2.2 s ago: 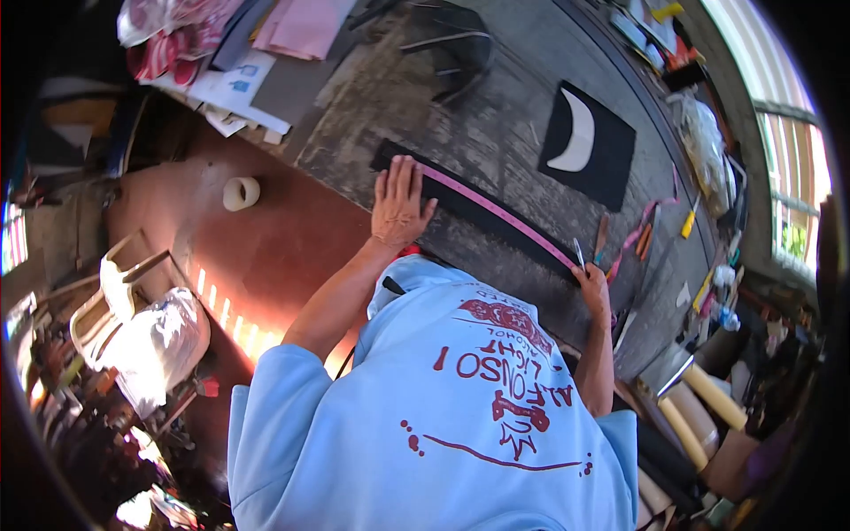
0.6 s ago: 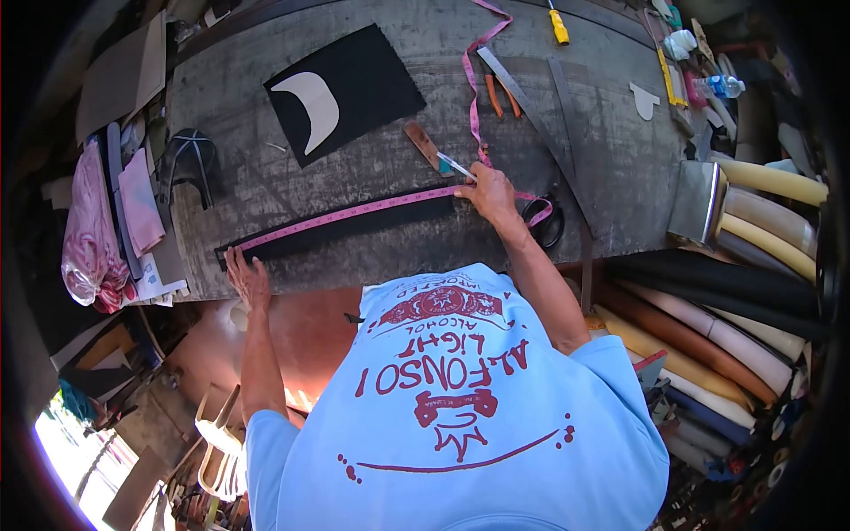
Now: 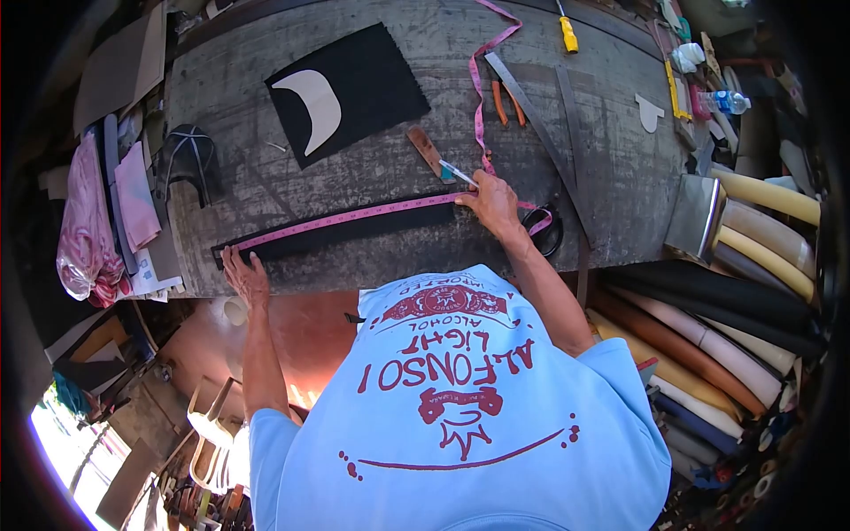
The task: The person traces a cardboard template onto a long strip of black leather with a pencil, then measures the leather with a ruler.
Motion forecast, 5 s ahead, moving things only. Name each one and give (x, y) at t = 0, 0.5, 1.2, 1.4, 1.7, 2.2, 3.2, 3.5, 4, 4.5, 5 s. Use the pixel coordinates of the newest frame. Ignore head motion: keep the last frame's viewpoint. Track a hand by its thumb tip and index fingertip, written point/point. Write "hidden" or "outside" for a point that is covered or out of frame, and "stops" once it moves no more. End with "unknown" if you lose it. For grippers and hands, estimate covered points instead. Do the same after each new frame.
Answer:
pink measuring tape: (444, 199) (445, 202) (448, 204) (455, 199) (457, 191) (450, 190) (465, 191) (468, 192) (470, 191) (467, 190) (466, 176)
white pen: (457, 173) (458, 173) (458, 171) (459, 173) (458, 171) (460, 169) (548, 168) (573, 180) (542, 289) (474, 340) (467, 334)
short steel ruler: (534, 119) (534, 119) (534, 119) (534, 119) (534, 119) (534, 119) (534, 119) (536, 121) (524, 201) (454, 273) (446, 260)
left hand: (251, 254)/(233, 245) (256, 243)/(233, 245) (259, 241)/(233, 244) (259, 242)/(232, 246) (258, 242)/(228, 247) (259, 240)/(228, 244) (259, 240)/(229, 245) (280, 234)/(256, 226) (428, 212)/(428, 195) (425, 206)/(427, 197) (434, 172)/(445, 163)
right hand: (459, 200)/(478, 189) (459, 199)/(477, 189) (460, 200)/(478, 189) (456, 200)/(476, 189) (458, 199)/(477, 189) (459, 200)/(478, 189) (542, 185)/(557, 178) (567, 195)/(580, 187) (533, 306)/(532, 305) (466, 349)/(465, 347) (460, 342)/(460, 340)

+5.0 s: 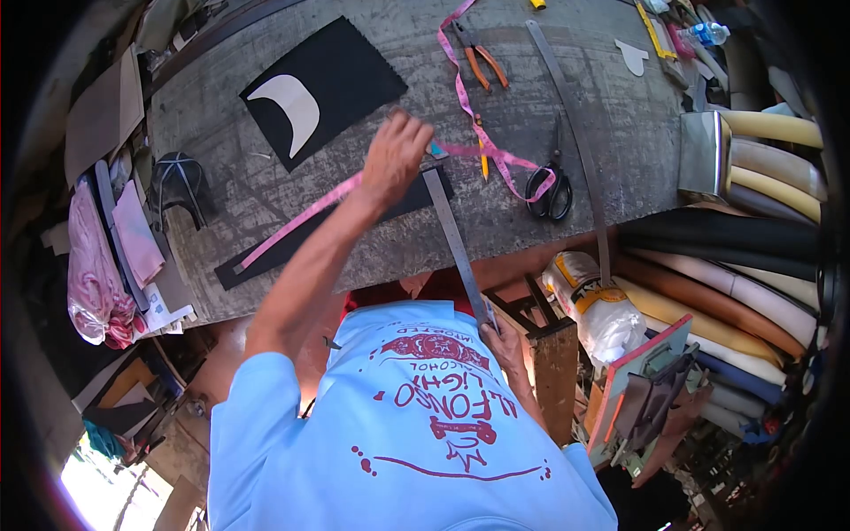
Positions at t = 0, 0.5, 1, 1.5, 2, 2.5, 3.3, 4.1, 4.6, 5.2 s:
pink measuring tape: (458, 150) (422, 46) stops
white pen: (490, 316) (486, 316) (485, 315) (570, 211) (533, 97) stops
flat knife with brown and teal handle: (434, 147) (434, 147) (434, 147) (434, 147) (434, 147) (452, 107) (447, 180) (451, 199) (444, 177) (470, 298)
left hand: (420, 144)/(429, 132) (433, 220)/(430, 186) (442, 220)/(431, 183) (442, 222)/(431, 183) (443, 222)/(431, 185) (444, 221)/(432, 184) (447, 224)/(436, 177) (444, 225)/(436, 179) (440, 226)/(435, 179) (446, 223)/(434, 178)
right hand: (484, 326)/(483, 324) (480, 324)/(480, 323) (479, 324)/(479, 324) (566, 230)/(568, 223) (449, 114)/(459, 95) (443, 121)/(452, 123) (452, 187)/(450, 173) (455, 213)/(455, 200) (446, 188)/(448, 172) (464, 300)/(475, 287)

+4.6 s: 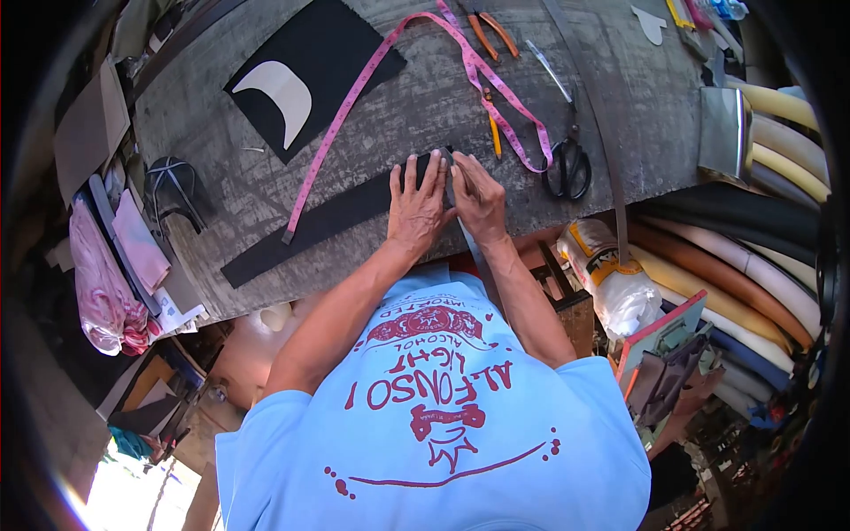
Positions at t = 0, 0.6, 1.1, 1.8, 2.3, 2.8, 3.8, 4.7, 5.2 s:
pink measuring tape: (422, 15) (422, 15) (422, 15) (409, 20) (387, 50) (389, 54) (403, 159) (423, 176) (438, 168)
short steel ruler: (469, 239) (466, 223) (615, 103) (605, 85) stops
flat knife with brown and teal handle: (453, 159) (485, 282) (639, 164) (642, 132) stops
yellow pencil: (494, 133) (494, 133) (494, 133) (494, 133) (483, 136) (460, 113) (454, 118) stops
small black leather offcut: (455, 161) (455, 161) (453, 162) (456, 82) stops
left hand: (451, 211)/(444, 162) (458, 209)/(443, 161) (451, 161)/(449, 152) (349, 107)/(334, 91) (290, 228)/(279, 219) (286, 230)/(280, 221) (222, 278)/(216, 273) (260, 280)/(233, 278) (257, 265)/(231, 270)
right hand: (456, 172)/(457, 156) (479, 285)/(490, 271) (634, 165)/(644, 154) (532, 69)/(533, 56) (483, 74)/(493, 59) (477, 68)/(489, 58) (513, 108)/(520, 107) (509, 147)/(517, 148) (502, 148)/(511, 145)

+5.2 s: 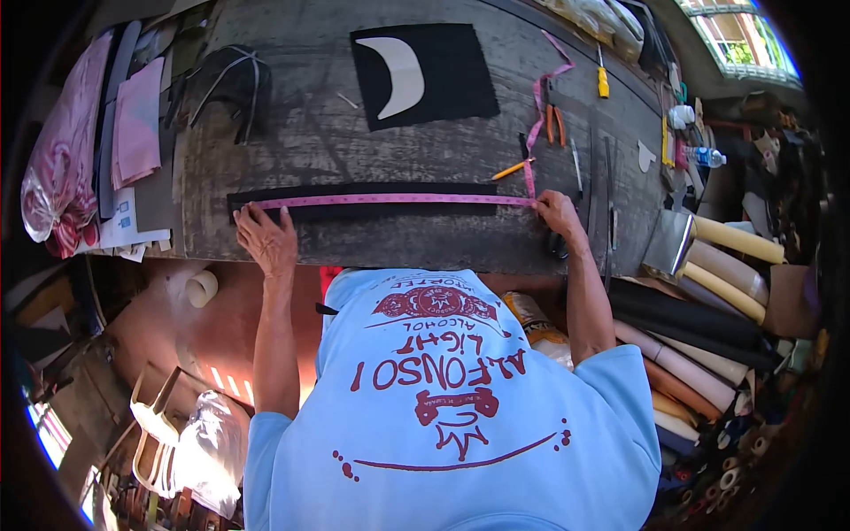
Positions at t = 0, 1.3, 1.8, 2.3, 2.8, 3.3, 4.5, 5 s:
pink measuring tape: (485, 199) (495, 199) (487, 201) (481, 204) (496, 200) (502, 201) (491, 199) (492, 200)
white pen: (576, 167) (576, 167) (576, 167) (576, 167) (576, 167) (576, 167) (529, 193) (531, 198)
left hand: (282, 210)/(249, 201) (312, 202)/(251, 200) (313, 203)/(252, 202) (313, 203)/(251, 202) (316, 201)/(272, 188) (482, 233)/(485, 199) (477, 237)/(487, 199) unknown
right hand: (535, 203)/(539, 204) (521, 203)/(521, 196) (510, 203)/(508, 198) (510, 204)/(510, 200) (516, 219)/(514, 201) (532, 212)/(531, 197) (512, 194)/(510, 190) (513, 196)/(511, 189)

